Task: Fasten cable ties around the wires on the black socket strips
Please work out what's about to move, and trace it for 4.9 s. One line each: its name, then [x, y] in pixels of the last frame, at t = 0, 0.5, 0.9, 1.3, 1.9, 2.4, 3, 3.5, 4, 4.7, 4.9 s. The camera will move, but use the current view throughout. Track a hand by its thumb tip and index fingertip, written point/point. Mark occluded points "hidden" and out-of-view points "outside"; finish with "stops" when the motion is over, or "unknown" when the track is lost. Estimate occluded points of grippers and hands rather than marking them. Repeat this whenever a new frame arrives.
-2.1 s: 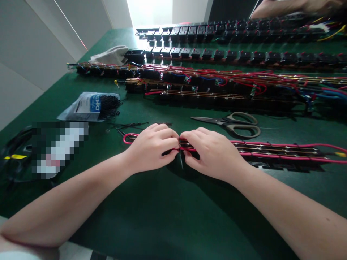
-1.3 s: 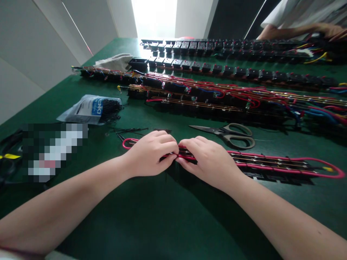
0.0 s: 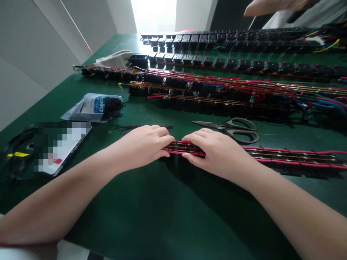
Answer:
black cable tie: hidden hidden hidden hidden hidden [151, 134] [179, 141] [182, 143] [184, 145] [188, 141] [189, 142]
left hand: [167, 151]/[171, 142] [165, 135]/[166, 133] [149, 131]/[148, 131] [148, 136]/[145, 135] [147, 134]/[146, 135] [149, 132]/[147, 135] [179, 142]/[169, 138] [183, 147]/[171, 147] [183, 148]/[174, 152] [179, 151]/[180, 151] [180, 152]/[182, 152]
right hand: [184, 153]/[183, 144] [185, 154]/[183, 145] [186, 158]/[186, 150] [186, 160]/[187, 151] [186, 160]/[187, 151] [185, 160]/[186, 151] [183, 150]/[179, 144] [183, 145]/[181, 145] [184, 144]/[183, 146] [187, 141]/[189, 139] [187, 142]/[189, 141]

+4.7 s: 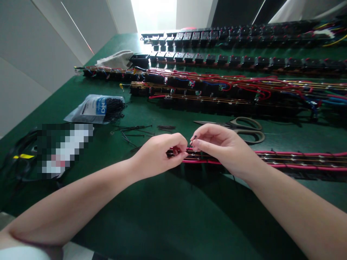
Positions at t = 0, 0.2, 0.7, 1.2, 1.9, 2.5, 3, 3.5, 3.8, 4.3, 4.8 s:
black cable tie: [191, 142] [192, 144] [199, 140] [201, 139] [196, 139] [189, 145] [188, 149] [186, 153] stops
left hand: [182, 152]/[183, 153] [183, 153]/[185, 154] [180, 162]/[183, 147] [180, 161]/[185, 147] [180, 161]/[187, 147] [181, 160]/[185, 149] [182, 161]/[181, 149] [188, 163]/[181, 149] [190, 162]/[181, 150] [189, 162]/[181, 150] [188, 159]/[181, 150]
right hand: [190, 143]/[192, 141] [190, 144]/[192, 143] [196, 137]/[200, 136] [195, 138]/[201, 136] [192, 140]/[197, 138] [188, 145]/[189, 146] [189, 149]/[190, 152] [188, 154]/[189, 156] stops

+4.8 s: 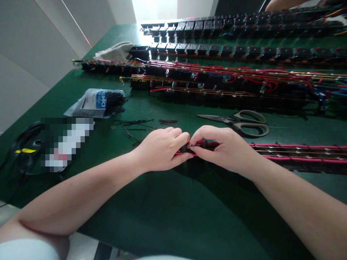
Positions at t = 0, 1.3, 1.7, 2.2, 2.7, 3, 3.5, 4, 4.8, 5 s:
left hand: [191, 153]/[184, 144] [193, 154]/[183, 144] [192, 153]/[183, 144] [190, 152]/[182, 145] [190, 154]/[183, 145] [190, 153]/[183, 146] [187, 153]/[186, 150] [191, 152]/[182, 155] [195, 161]/[183, 166] [193, 158]/[182, 163]
right hand: [192, 148]/[190, 149] [192, 149]/[193, 154] [190, 147]/[192, 152] [189, 151]/[190, 153] [192, 154]/[190, 158] [193, 151]/[192, 155] [191, 150]/[190, 153] [192, 157]/[189, 155] [188, 156]/[187, 153] [189, 148]/[188, 146]

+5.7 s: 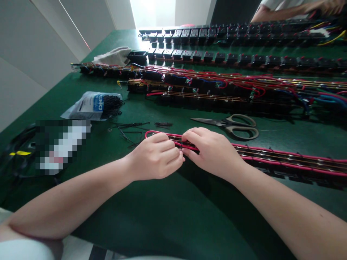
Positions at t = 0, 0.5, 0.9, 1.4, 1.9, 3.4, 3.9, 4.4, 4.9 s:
left hand: [184, 157]/[174, 159] [177, 155]/[179, 156] [176, 154]/[177, 156] [181, 156]/[177, 159] [182, 157]/[177, 161] [179, 157]/[175, 162] [184, 161]/[176, 163] [182, 158]/[175, 161] [184, 157]/[175, 159]

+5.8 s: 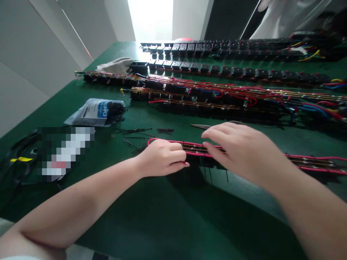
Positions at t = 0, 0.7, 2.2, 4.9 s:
black socket strip with looped red wire: [247, 159] [254, 159] [234, 154] [230, 159]
scissors with dark handles: [220, 126] [228, 131] [276, 166] [250, 174]
left hand: [190, 164]/[179, 162] [187, 156]/[184, 153] [173, 137]/[168, 140] [180, 154]/[182, 143]
right hand: [209, 141]/[205, 141] [239, 136]/[235, 134] [275, 177]/[283, 182] [243, 186]/[247, 183]

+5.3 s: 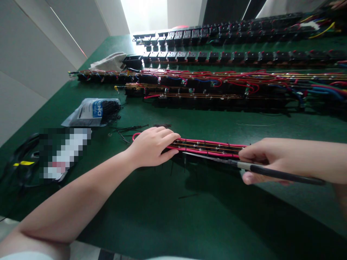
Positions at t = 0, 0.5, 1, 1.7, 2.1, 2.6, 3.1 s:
scissors with dark handles: [245, 166] [244, 167] [244, 169] [245, 165] [241, 169] [234, 176] [234, 176]
left hand: [177, 149]/[178, 138] [181, 155]/[187, 152] [188, 164]/[182, 166] [185, 165]/[178, 167] [185, 164]/[182, 167] [182, 161]/[179, 165] [183, 160]/[179, 164]
right hand: [235, 176]/[242, 178] [236, 180]/[241, 176] [234, 183]/[244, 177] [231, 177]/[246, 177] [228, 184]/[248, 179] [213, 190]/[237, 188] [213, 193]/[235, 187]

